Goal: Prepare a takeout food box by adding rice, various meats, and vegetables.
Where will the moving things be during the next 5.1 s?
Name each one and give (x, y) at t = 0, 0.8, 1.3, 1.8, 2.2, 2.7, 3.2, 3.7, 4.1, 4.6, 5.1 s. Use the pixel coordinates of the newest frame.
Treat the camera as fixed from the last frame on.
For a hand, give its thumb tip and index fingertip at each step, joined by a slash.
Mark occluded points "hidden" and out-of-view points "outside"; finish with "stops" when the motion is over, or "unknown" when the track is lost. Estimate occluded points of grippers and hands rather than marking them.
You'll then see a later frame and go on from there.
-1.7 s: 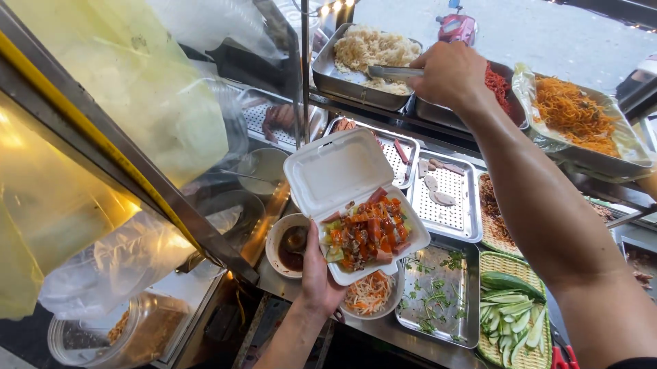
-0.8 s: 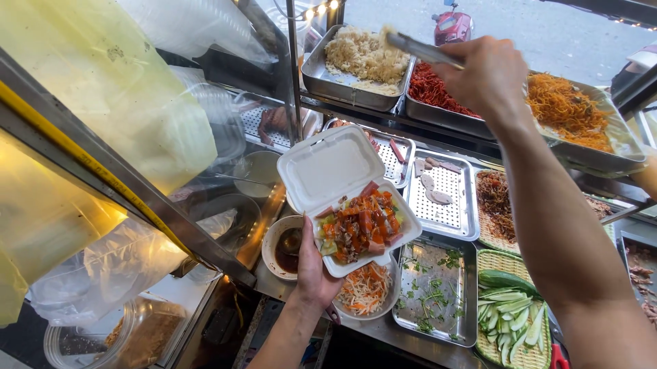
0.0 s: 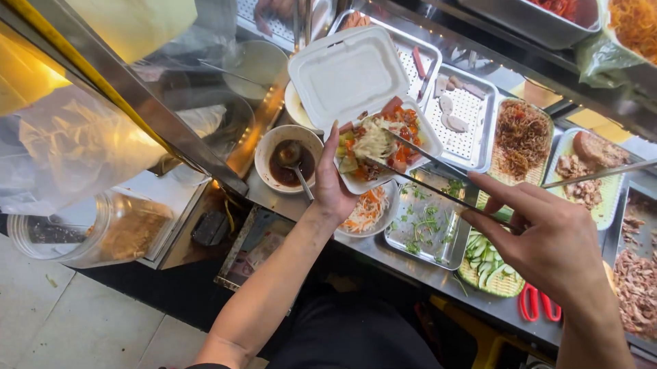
white foam takeout box: (364, 110) (378, 129) (393, 136) (396, 146) (412, 168) (421, 198) (399, 205) (399, 209) (348, 238) outside outside
metal tongs: (443, 182) (478, 214) (472, 227) (493, 229) (516, 226) (505, 255) (509, 253) (522, 255) (438, 212) (431, 227) (431, 227)
clump of pale shredded chicken: (375, 140) (390, 163) (404, 177) (405, 190) (418, 197) (439, 221) (420, 231) (416, 235) (362, 264) outside outside
left hand: (333, 129)/(362, 120) (366, 168)/(385, 144) (380, 181)/(398, 154) (363, 178)/(392, 162) (381, 201)/(403, 180) (438, 255)/(416, 210) (412, 261)/(398, 219) (409, 270)/(400, 228) (325, 307)/(335, 255) outside outside
right hand: (466, 218)/(472, 178) (492, 246)/(504, 213) (495, 267)/(509, 230) (515, 268)/(529, 235) (558, 275)/(564, 235) (560, 303)/(550, 257) (561, 301)/(559, 265) (592, 293)/(580, 280) (465, 246)/(471, 225) (340, 268)/(334, 252) (77, 215)/(90, 214)

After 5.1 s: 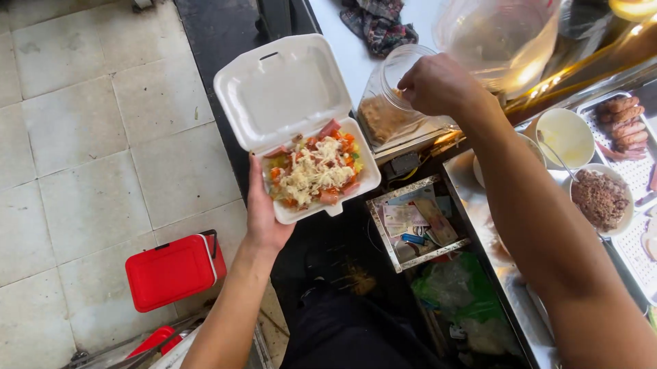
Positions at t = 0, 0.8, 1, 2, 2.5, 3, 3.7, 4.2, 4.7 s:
white foam takeout box: (298, 130) (309, 99) (313, 93) (314, 100) (363, 150) (478, 211) (480, 207) (474, 204) (485, 223)
clump of pale shredded chicken: (314, 170) (326, 132) (331, 125) (328, 138) (369, 197) (480, 250) (488, 241) (491, 246) (513, 264)
pinch of fried shallots: hidden (396, 102) (370, 81) (338, 120) (388, 182) (493, 235) (496, 229) (508, 237) (523, 248)
metal sauce ladle with brown handle: (509, 195) (509, 195) (509, 195) (509, 195) (509, 195) (537, 187) (575, 199) (611, 290) (642, 281)
left hand: (253, 158)/(285, 144) (268, 122)/(302, 113) (270, 115)/(304, 104) (270, 125)/(303, 113) (315, 175)/(349, 161) (438, 242)/(460, 229) (447, 232)/(464, 218) (451, 230)/(467, 209) (444, 253)/(467, 227)
right hand: (408, 89)/(407, 94) (397, 91)/(392, 89) (382, 85)/(377, 72) (412, 82)/(407, 73) (568, 172)/(564, 164) (581, 204)/(567, 201) (644, 227)/(624, 218) outside outside

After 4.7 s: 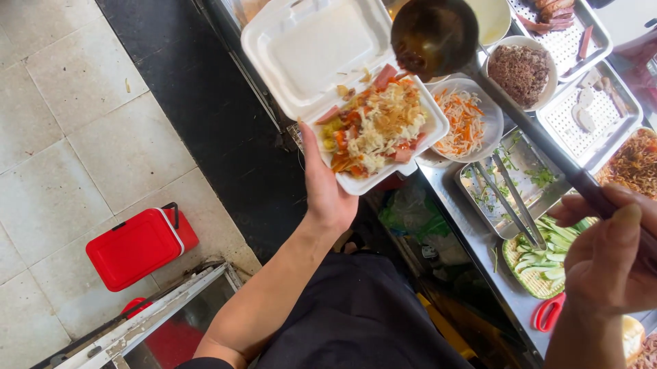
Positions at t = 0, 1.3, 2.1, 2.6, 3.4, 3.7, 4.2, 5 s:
white foam takeout box: (344, 87) (338, 72) (363, 67) (323, 91) (69, 142) outside outside outside
clump of pale shredded chicken: (382, 128) (363, 108) (380, 109) (341, 135) hidden hidden hidden hidden
pinch of fried shallots: (388, 108) (369, 91) (392, 91) (352, 116) hidden hidden hidden hidden
metal sauce ladle with brown handle: (524, 123) (463, 74) (522, 96) (455, 81) hidden hidden hidden hidden
left hand: (301, 128)/(335, 102) (297, 109)/(326, 83) (311, 103)/(347, 83) (272, 133)/(308, 109) outside/(46, 129) outside outside outside
right hand: (630, 222)/(607, 209) (487, 89)/(484, 82) (598, 153)/(580, 140) (482, 99)/(478, 92) outside outside outside outside

